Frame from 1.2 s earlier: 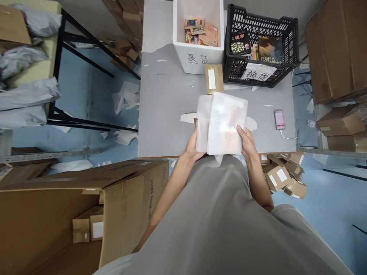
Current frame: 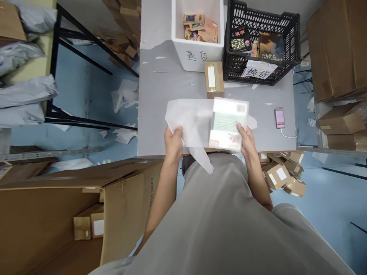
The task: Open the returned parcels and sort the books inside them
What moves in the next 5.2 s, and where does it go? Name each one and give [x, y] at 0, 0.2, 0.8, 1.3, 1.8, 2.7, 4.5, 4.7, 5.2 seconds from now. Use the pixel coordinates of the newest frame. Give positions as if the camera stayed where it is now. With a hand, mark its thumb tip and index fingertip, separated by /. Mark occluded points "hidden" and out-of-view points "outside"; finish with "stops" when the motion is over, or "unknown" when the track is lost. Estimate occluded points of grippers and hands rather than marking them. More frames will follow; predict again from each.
green and yellow book: [229, 125] [228, 125] [220, 125] [227, 123] [221, 124] [213, 124] [224, 109] [220, 111] [193, 72]
white foam wrapping sheet: [194, 126] [200, 134] [210, 136] [197, 132] [218, 124] [235, 110] [171, 144] stops
left hand: [184, 123]/[180, 119] [193, 127]/[189, 121] [212, 130]/[212, 129] [191, 124]/[187, 121] [206, 123]/[211, 123] [201, 125]/[204, 122] unknown
right hand: [237, 122]/[232, 122] [238, 123]/[232, 123] [223, 121]/[222, 120] [232, 122]/[227, 122] [230, 121]/[225, 118] [232, 115]/[225, 116] [234, 121]/[232, 118] [231, 119]/[231, 117] [233, 64]/[227, 50]

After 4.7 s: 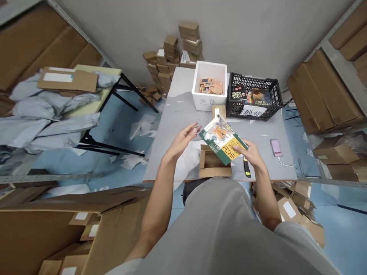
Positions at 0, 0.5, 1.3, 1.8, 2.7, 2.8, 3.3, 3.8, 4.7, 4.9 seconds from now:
green and yellow book: [224, 140] [207, 116] [210, 114] [217, 111] [213, 107] [217, 106] [218, 109] [208, 112] [211, 107] [206, 108]
left hand: [198, 130]/[199, 123] [194, 129]/[192, 123] [202, 130]/[202, 126] [194, 129]/[195, 119] [209, 129]/[209, 122] [215, 135]/[213, 124] [199, 129]/[203, 126] [206, 133]/[204, 127] [201, 126]/[201, 123] [202, 131]/[199, 122]
right hand: [232, 146]/[232, 145] [231, 113]/[228, 104] [217, 112]/[219, 105] [223, 112]/[215, 110] [207, 120]/[211, 104] [210, 120]/[209, 108] [232, 110]/[222, 104] [211, 117]/[208, 112] [221, 112]/[223, 101] [217, 116]/[216, 104]

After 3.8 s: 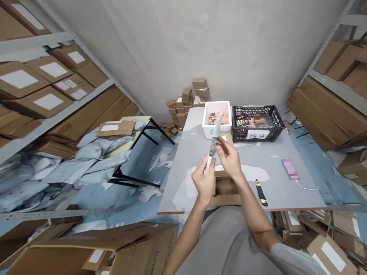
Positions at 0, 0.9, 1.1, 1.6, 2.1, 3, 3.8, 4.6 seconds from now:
green and yellow book: [214, 141] [216, 138] [212, 139] [222, 140] [222, 152] [216, 142] [228, 149] [200, 149]
left hand: [213, 159]/[212, 154] [209, 154]/[210, 150] [210, 158]/[208, 150] [206, 151]/[202, 142] [203, 151]/[201, 148] [202, 148]/[201, 146] [231, 166]/[240, 158] [204, 157]/[207, 152]
right hand: [216, 145]/[215, 141] [224, 140]/[226, 131] [220, 145]/[220, 134] [230, 143]/[225, 135] [224, 151]/[224, 146] [234, 141]/[227, 147] unknown

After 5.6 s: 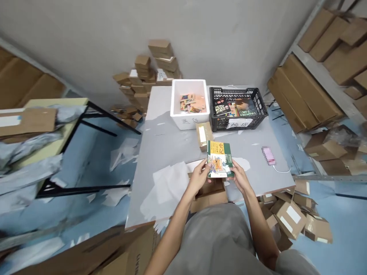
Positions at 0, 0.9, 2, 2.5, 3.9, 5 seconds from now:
green and yellow book: [220, 159] [231, 103] stops
white foam wrapping sheet: [166, 189] [166, 189] [175, 170] [207, 176] [207, 184] [212, 186]
left hand: [214, 163]/[213, 158] [173, 173]/[168, 171] [168, 188]/[166, 175] [205, 187]/[203, 173] [194, 193]/[194, 185] [190, 204]/[191, 202]
right hand: [228, 167]/[226, 157] [233, 149]/[233, 150] [194, 187]/[192, 171] [213, 185]/[209, 181] [203, 187]/[204, 185] [235, 181]/[234, 182]

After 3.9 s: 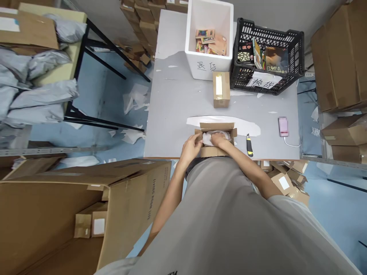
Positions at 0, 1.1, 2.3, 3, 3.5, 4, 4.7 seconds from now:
white foam wrapping sheet: [213, 138] [219, 141] [290, 209] [324, 198] hidden hidden hidden
open small cardboard box: [216, 139] [220, 143] [292, 212] [328, 202] hidden hidden hidden
left hand: [201, 141]/[202, 135] [196, 149]/[197, 148] [275, 209]/[276, 208] [306, 193]/[306, 194] [257, 186]/[259, 183] [195, 203]/[200, 194] [93, 237]/[102, 222]
right hand: [210, 140]/[210, 138] [242, 140]/[241, 141] [319, 223]/[317, 225] [331, 218]/[326, 220] [308, 189]/[302, 188] [225, 187]/[226, 183] [82, 216]/[100, 209]

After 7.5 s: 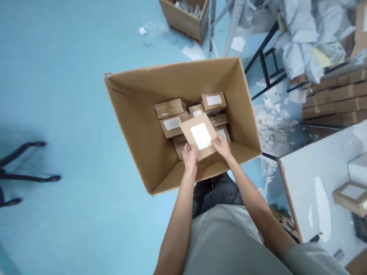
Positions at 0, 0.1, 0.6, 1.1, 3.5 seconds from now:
flat square parcel with white label: [200, 136] [215, 135] [334, 173] [339, 189] [297, 174]
small rectangular parcel with white label: [174, 125] [174, 125] [174, 125] [174, 125] [191, 128]
right hand: [211, 141]/[212, 133] [224, 142]/[227, 131] [319, 183]/[323, 174] [302, 187]/[305, 177] [185, 134]/[188, 130]

